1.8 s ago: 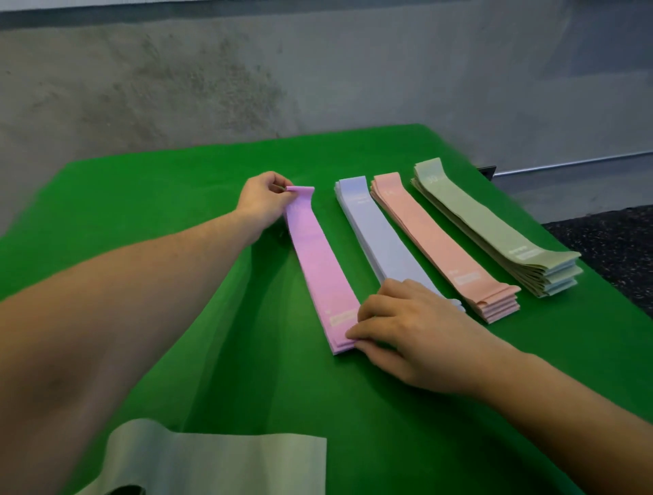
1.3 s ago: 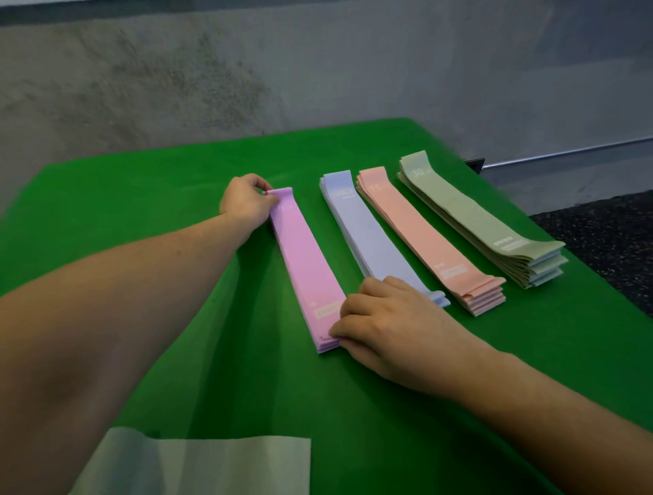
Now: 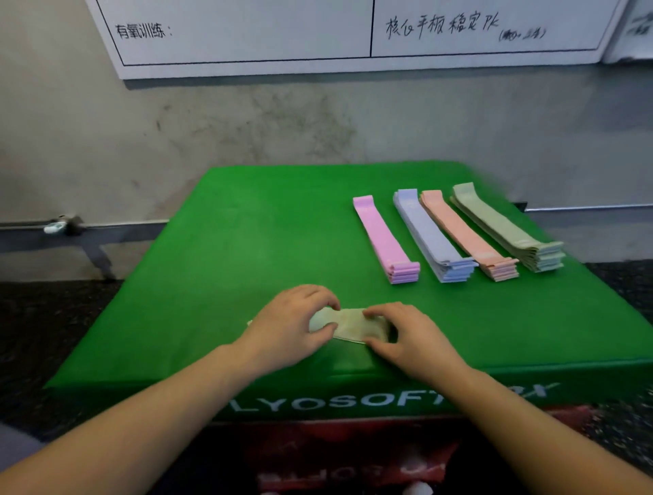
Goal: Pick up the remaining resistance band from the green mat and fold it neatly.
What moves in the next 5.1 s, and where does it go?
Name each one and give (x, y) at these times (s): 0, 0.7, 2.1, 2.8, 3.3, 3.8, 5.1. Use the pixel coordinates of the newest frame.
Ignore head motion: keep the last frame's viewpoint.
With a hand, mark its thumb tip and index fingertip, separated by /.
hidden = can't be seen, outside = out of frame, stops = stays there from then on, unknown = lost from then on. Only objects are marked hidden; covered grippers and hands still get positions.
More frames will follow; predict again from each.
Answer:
green resistance band: (332, 322) (381, 328) (490, 269) (503, 246) (521, 210) (495, 220) (494, 236)
left hand: (336, 325)/(338, 311) (408, 316)/(394, 323) (477, 155)/(507, 169) (477, 165)/(478, 168) (490, 147)/(487, 142) (471, 171)/(470, 167) (469, 195)/(475, 187)
right hand: (367, 341)/(363, 311) (423, 284)/(413, 312) (524, 265)/(514, 272) (552, 286)/(555, 275) (578, 244)/(572, 238) (538, 240)/(543, 238) (532, 256)/(547, 261)

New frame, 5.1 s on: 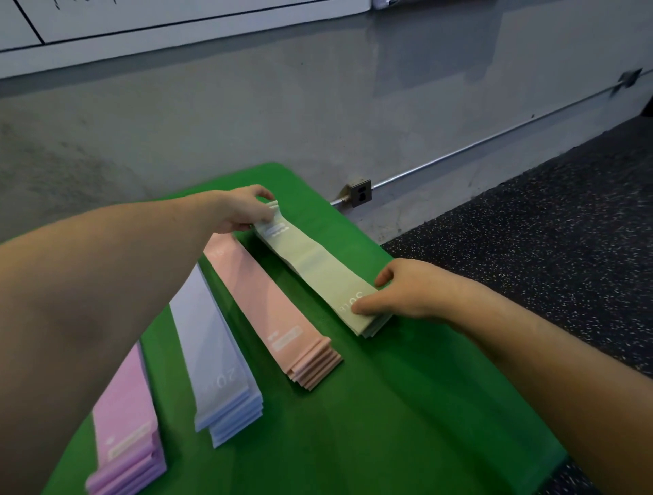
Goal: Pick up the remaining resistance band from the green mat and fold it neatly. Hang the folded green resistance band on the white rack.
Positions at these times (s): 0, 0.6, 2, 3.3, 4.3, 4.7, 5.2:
stack of green resistance bands: (314, 274) (295, 259) hidden hidden hidden hidden hidden
left hand: (269, 218)/(277, 201) (235, 201)/(249, 179) outside outside unknown
right hand: (352, 310)/(377, 303) (350, 316)/(363, 278) outside outside outside unknown

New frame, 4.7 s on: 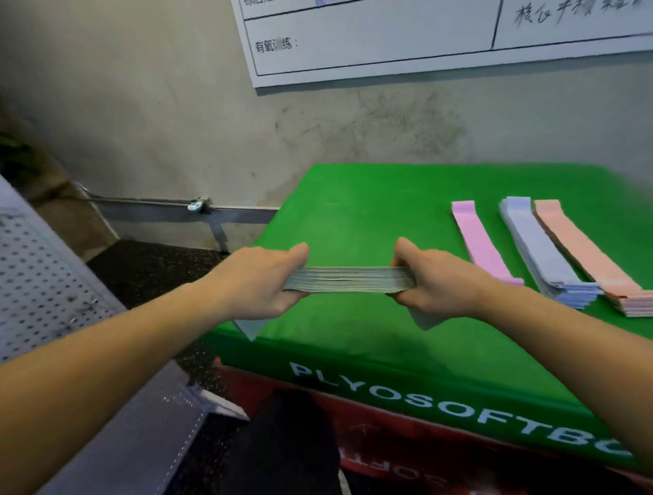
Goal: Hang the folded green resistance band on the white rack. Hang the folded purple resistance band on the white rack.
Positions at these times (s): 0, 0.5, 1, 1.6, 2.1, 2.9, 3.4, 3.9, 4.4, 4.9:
stack of green resistance bands: (349, 279) (73, 236) outside outside outside outside outside hidden hidden hidden
left hand: (311, 290)/(297, 266) (74, 276)/(70, 225) outside outside outside outside (66, 209)/(52, 181) (419, 243)/(406, 218) (465, 265)/(461, 254) (458, 215)/(455, 201)
right hand: (393, 293)/(400, 270) (195, 235)/(174, 211) (31, 189)/(53, 165) (51, 206)/(48, 190) (35, 237)/(32, 204) (32, 227)/(43, 194) (168, 222)/(170, 194) (481, 246)/(473, 223) (530, 239)/(520, 231) (485, 274)/(479, 266)

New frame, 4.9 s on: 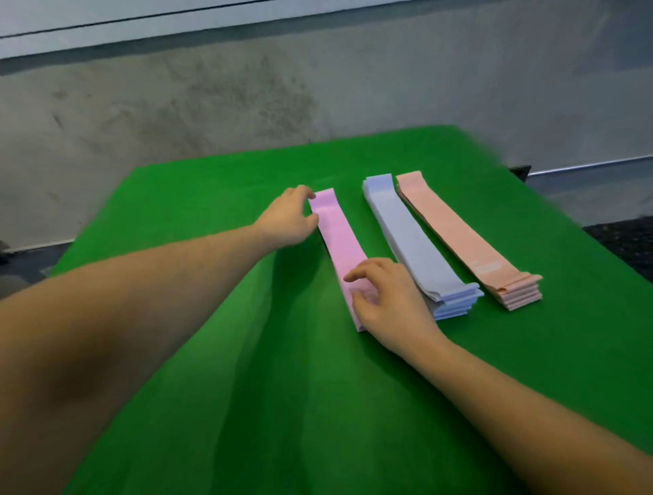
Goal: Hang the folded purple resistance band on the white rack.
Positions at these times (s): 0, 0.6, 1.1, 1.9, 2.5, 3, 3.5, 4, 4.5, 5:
stack of pink-purple resistance bands: (343, 250) (344, 247) (288, 260) (197, 397) (201, 405) (202, 406) (186, 432) outside hidden hidden
left hand: (316, 215)/(311, 194) (321, 200)/(321, 201) (227, 235)/(222, 222) (101, 414)/(146, 346) (134, 415)/(148, 361) (145, 388)/(132, 387) (97, 450)/(120, 398) outside unknown
right hand: (357, 294)/(348, 284) (353, 294)/(351, 267) (357, 293)/(356, 255) (329, 363)/(258, 319) (287, 379)/(313, 346) (286, 383)/(310, 356) (308, 387)/(323, 373) (48, 439)/(69, 425) unknown

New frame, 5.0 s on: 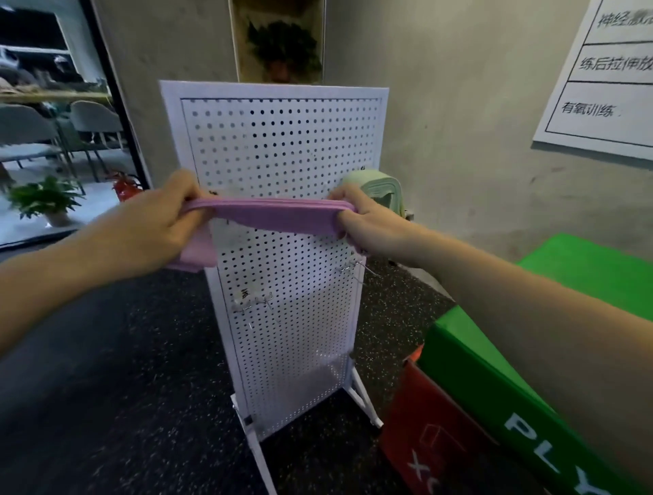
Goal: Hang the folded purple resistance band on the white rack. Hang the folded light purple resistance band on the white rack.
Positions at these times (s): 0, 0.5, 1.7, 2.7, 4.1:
stack of pink-purple resistance bands: (273, 213) (243, 182) (248, 231) hidden hidden
left hand: (221, 209)/(204, 215) (183, 190)/(170, 190) (239, 231)/(209, 243) outside outside
right hand: (337, 214)/(325, 205) (279, 172)/(275, 165) (322, 266)/(332, 257) outside outside

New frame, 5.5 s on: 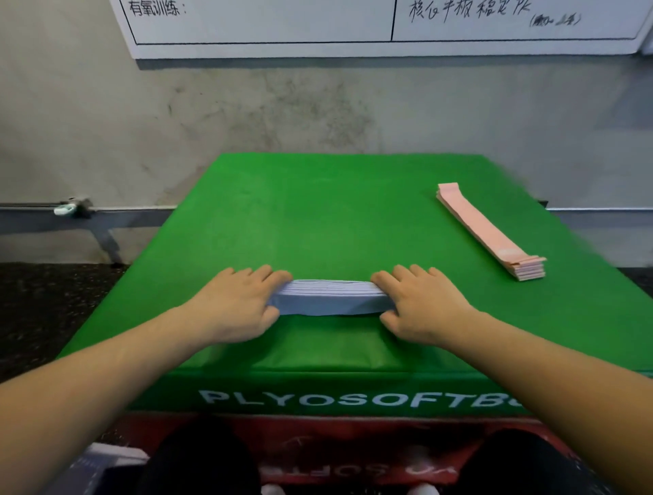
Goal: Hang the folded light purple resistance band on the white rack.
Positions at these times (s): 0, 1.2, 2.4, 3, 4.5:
stack of light purple resistance bands: (330, 297) (338, 283) hidden outside outside
left hand: (279, 302)/(289, 276) (311, 293)/(302, 277) unknown
right hand: (380, 308)/(374, 279) (368, 286)/(383, 272) outside outside outside

